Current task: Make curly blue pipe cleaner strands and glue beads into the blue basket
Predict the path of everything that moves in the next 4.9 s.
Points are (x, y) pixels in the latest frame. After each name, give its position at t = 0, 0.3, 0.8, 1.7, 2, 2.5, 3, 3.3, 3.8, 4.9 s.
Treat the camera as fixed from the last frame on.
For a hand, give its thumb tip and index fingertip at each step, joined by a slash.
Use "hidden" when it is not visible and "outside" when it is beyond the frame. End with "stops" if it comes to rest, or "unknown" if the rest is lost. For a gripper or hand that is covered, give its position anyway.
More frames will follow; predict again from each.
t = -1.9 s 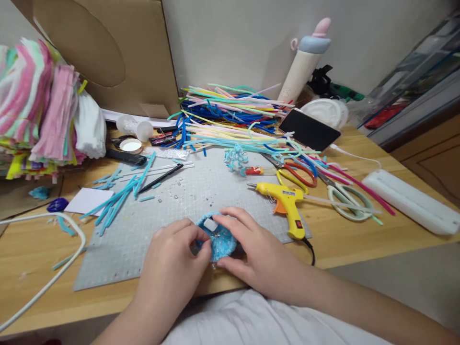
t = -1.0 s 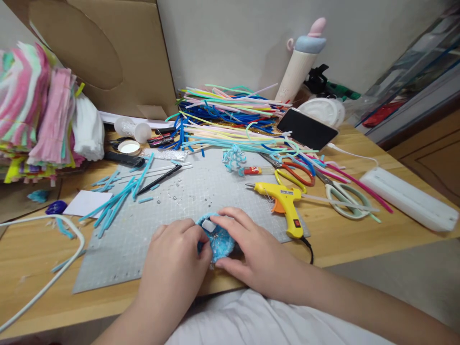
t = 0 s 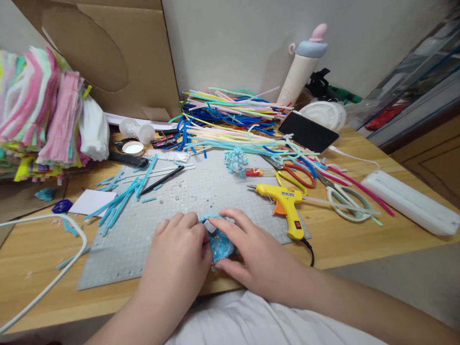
blue pipe cleaner basket: (217, 240) (217, 239) (217, 239) (212, 228) stops
yellow hot glue gun: (286, 201) (286, 201) (286, 201) (286, 201) (286, 201) (283, 200) (326, 208) (347, 223) (288, 260) (287, 256)
clear bead strand: hidden hidden hidden hidden hidden (137, 157) (180, 259) (184, 285) (203, 277) (211, 264)
left hand: (201, 240)/(204, 247) (202, 238)/(204, 245) (200, 239)/(202, 246) (180, 178)/(182, 180) (175, 168)/(173, 171) (140, 152)/(138, 152) (176, 251)/(180, 260) (176, 286)/(185, 289) (200, 269)/(195, 289) (212, 258)/(207, 273)
right hand: (224, 260)/(209, 221) (224, 260)/(209, 222) (223, 259)/(209, 222) (254, 224)/(247, 210) (298, 216)/(291, 212) (282, 215)/(296, 223) (325, 223)/(310, 219) (347, 237)/(327, 239) (264, 282)/(259, 274) (282, 267)/(282, 286)

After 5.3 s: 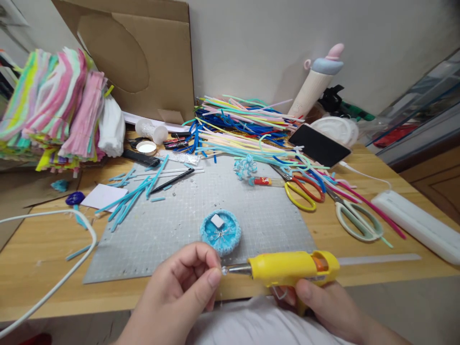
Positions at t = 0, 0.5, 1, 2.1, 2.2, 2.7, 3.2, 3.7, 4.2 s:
yellow hot glue gun: (300, 270) (301, 271) (301, 273) (303, 274) (304, 272) (310, 247) (303, 224) (298, 209) (298, 209)
clear bead strand: (224, 270) (224, 270) (224, 270) (226, 271) (227, 271) (199, 251) (177, 252) (185, 263) (191, 243)
left hand: (225, 265)/(217, 279) (225, 264)/(219, 278) (223, 264)/(219, 279) (226, 265)/(218, 277) (228, 266)/(220, 278) (199, 247)/(197, 257) (180, 249)/(180, 255) (191, 258)/(194, 263) (195, 239)/(193, 249)
right hand: (297, 283)/(294, 301) (295, 284)/(296, 302) (293, 284)/(284, 300) (299, 286)/(282, 303) (301, 283)/(283, 301) (312, 244)/(288, 258) unknown

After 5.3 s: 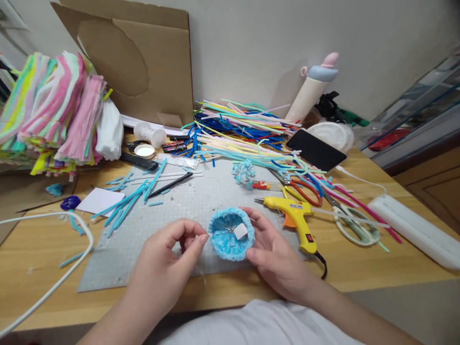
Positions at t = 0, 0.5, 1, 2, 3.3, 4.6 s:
blue pipe cleaner basket: (231, 234) (233, 236) (233, 238) (230, 240) (229, 240) (216, 242)
clear bead strand: (210, 236) (220, 234) (222, 234) hidden hidden hidden
left hand: (202, 236)/(203, 242) (212, 236)/(218, 239) (214, 235)/(219, 239) (215, 237)/(218, 241) (215, 236)/(216, 242) (207, 225)/(215, 216)
right hand: (247, 252)/(242, 210) (247, 258)/(244, 211) (247, 262)/(245, 212) (246, 266)/(242, 220) (245, 263)/(240, 219) (242, 257)/(238, 224)

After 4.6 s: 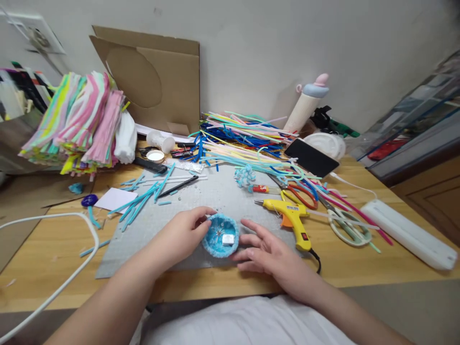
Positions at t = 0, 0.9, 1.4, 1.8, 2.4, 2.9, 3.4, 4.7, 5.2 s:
yellow hot glue gun: (291, 215) (291, 215) (290, 213) (322, 208) (291, 224) (287, 239) (285, 248) (290, 261) (289, 260)
clear bead strand: hidden hidden hidden (181, 186) (189, 247) (205, 265) (216, 254) (228, 260) (229, 261)
left hand: (213, 220)/(219, 214) (185, 186)/(190, 188) (179, 198)/(180, 201) (178, 184)/(180, 186) (191, 240)/(186, 257) (211, 255)/(201, 267) (217, 248)/(213, 264) (230, 255)/(224, 268) (229, 255)/(224, 268)
right hand: (243, 247)/(240, 222) (296, 222)/(309, 237) (285, 223)/(299, 233) (316, 221)/(312, 222) (283, 243)/(277, 246) (277, 259)/(270, 261) (286, 263)/(273, 278) (288, 270)/(287, 291) (288, 267)/(288, 291)

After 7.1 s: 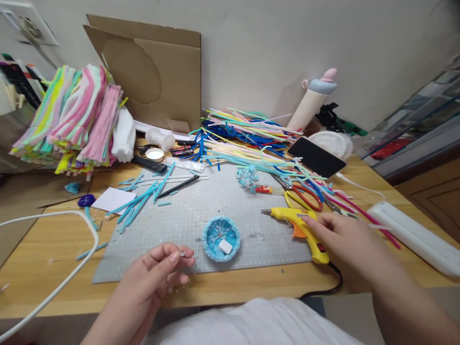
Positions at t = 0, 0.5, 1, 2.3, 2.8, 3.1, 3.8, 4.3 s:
clear bead strand: (183, 254) (190, 266) (193, 247) (220, 241) (222, 239) (221, 237) (217, 234) (222, 238)
left hand: (184, 249)/(182, 260) (191, 258)/(190, 268) (192, 241)/(191, 253) (217, 241)/(221, 247) (221, 236)/(220, 243) (221, 235)/(220, 242) (218, 234)/(216, 244) (220, 237)/(219, 246)
right hand: (300, 220)/(314, 240) (234, 222)/(225, 214) (242, 244)/(235, 224) (243, 261)/(233, 222) (240, 266)/(232, 219) (239, 265)/(231, 220) stops

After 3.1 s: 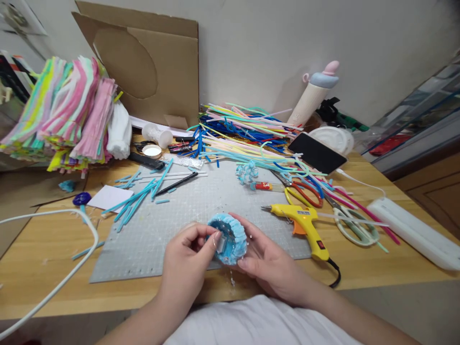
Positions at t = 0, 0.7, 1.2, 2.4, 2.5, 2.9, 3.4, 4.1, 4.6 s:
left hand: (221, 233)/(220, 240) (218, 232)/(216, 242) (220, 235)/(219, 244) (219, 235)/(218, 247) (219, 234)/(218, 247) (221, 233)/(221, 241) (218, 240)/(223, 243) (216, 244)/(221, 249) (219, 246)/(224, 246)

